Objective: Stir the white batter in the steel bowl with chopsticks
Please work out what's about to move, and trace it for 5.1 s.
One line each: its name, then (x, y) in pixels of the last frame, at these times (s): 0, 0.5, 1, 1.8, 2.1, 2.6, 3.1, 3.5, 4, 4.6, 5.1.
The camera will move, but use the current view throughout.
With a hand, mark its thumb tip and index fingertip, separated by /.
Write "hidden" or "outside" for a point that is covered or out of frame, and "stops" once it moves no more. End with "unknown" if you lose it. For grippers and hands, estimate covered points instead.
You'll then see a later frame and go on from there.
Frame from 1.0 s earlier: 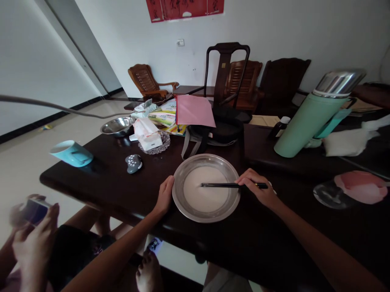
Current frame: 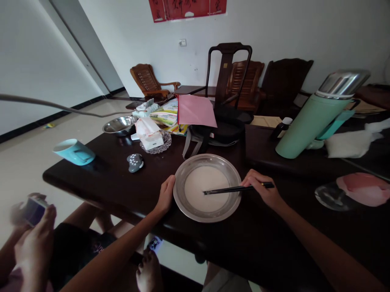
pair of black chopsticks: (238, 189) (239, 183) (243, 187) (236, 187) (239, 188) (238, 183) (242, 188) (238, 188) (241, 183) (237, 183) (246, 184)

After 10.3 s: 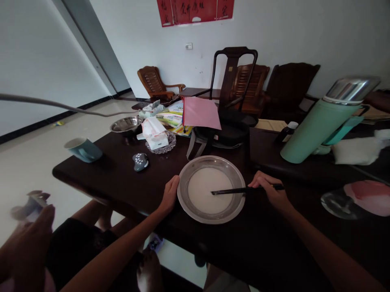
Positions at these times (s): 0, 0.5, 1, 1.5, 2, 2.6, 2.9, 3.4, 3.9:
pair of black chopsticks: (247, 190) (240, 186) (247, 190) (240, 187) (246, 190) (247, 188) (246, 186) (239, 188) (247, 186)

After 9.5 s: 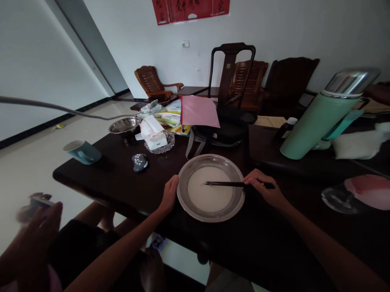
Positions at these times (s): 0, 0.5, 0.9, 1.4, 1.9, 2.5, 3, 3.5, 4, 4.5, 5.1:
pink zippered document pouch: (200, 111) (200, 111) (200, 111) (200, 111) (200, 109) (175, 103) (173, 108) stops
left hand: (180, 175)/(179, 186) (181, 176)/(178, 187) (180, 176)/(178, 186) (175, 158)/(178, 166) (188, 119)/(190, 120) (160, 106)/(159, 105) (164, 115)/(161, 111) (181, 170)/(180, 179) (180, 174)/(179, 184) stops

